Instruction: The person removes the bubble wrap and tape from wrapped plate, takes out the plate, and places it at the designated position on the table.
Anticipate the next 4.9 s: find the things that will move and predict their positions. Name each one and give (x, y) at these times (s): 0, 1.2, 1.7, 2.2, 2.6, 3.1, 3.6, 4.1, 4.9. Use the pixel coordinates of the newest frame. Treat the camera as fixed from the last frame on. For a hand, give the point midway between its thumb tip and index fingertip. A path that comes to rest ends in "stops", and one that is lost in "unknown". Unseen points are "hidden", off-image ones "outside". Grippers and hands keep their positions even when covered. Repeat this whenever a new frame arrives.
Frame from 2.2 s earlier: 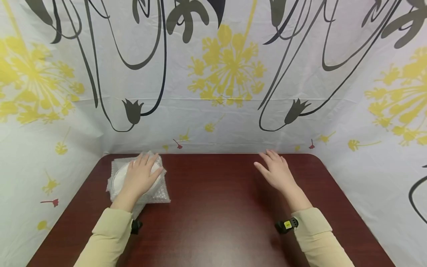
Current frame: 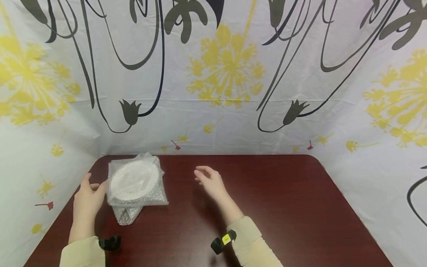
left hand: (99, 177) (103, 182) (105, 182) (106, 184) (107, 185) (108, 186) (107, 186) (107, 188) (114, 193)
right hand: (198, 170) (180, 169) (173, 172) (167, 174) (165, 177) (164, 179) (164, 179) (162, 181) (163, 186)

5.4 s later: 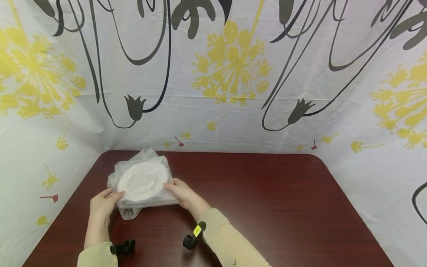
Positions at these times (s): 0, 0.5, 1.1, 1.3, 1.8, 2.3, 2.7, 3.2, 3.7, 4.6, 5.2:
white plate with red lettering: (143, 181) (146, 181) (151, 180) (154, 179) (160, 178) (168, 178) (176, 179) (185, 181) (198, 185) (218, 190) (229, 194)
clear bubble wrap sheet: (145, 182) (148, 182) (154, 181) (156, 181) (162, 180) (170, 180) (179, 181) (188, 184) (200, 188) (221, 194) (231, 197)
left hand: (121, 189) (127, 190) (133, 188) (135, 188) (142, 188) (149, 187) (158, 188) (168, 188) (181, 192) (201, 195) (211, 199)
right hand: (169, 183) (172, 185) (177, 186) (179, 185) (186, 185) (194, 186) (203, 189) (212, 191) (225, 199) (244, 206) (254, 209)

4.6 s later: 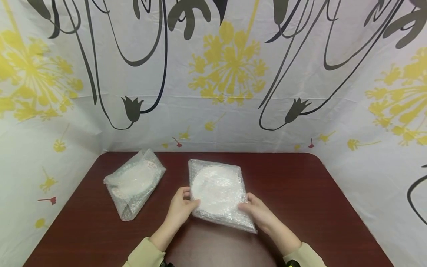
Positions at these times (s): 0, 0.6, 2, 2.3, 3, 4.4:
white plate with red lettering: (216, 190) (227, 193) stops
clear bubble wrap sheet: (219, 194) (229, 197) stops
left hand: (199, 195) (209, 198) stops
right hand: (242, 205) (252, 208) (254, 210) (255, 210) (257, 209) (256, 191)

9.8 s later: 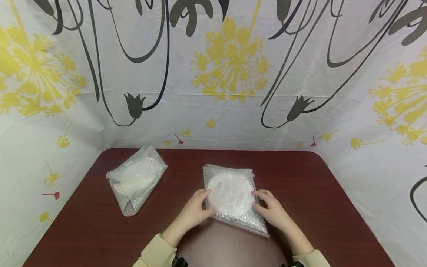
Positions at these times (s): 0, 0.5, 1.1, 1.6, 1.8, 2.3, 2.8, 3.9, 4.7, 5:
clear bubble wrap sheet: (232, 197) (232, 196) (232, 194) (232, 193) (231, 193) (229, 193) (226, 193) (224, 193) stops
left hand: (217, 199) (216, 199) (215, 197) (212, 196) (210, 197) (204, 196) (194, 194) (175, 191) (175, 194) (174, 197)
right hand: (255, 198) (255, 199) (256, 200) (257, 199) (257, 199) (259, 201) (258, 204) (254, 216) (252, 226) (252, 230)

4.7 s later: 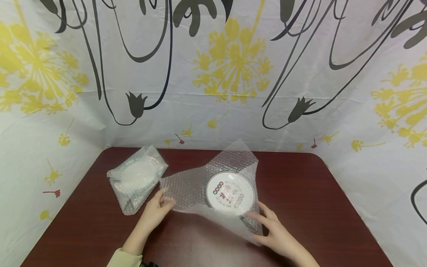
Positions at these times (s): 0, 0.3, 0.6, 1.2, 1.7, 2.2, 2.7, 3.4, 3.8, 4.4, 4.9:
clear bubble wrap sheet: (223, 195) (223, 196) (221, 202) (221, 204) (224, 203) stops
left hand: (176, 194) (175, 197) (171, 198) (170, 199) (167, 196) (173, 199) (177, 205) (176, 210) stops
right hand: (252, 227) (252, 231) (252, 232) (257, 230) (267, 224) (274, 219) (279, 218) (283, 219) (282, 219) (282, 218) (278, 215)

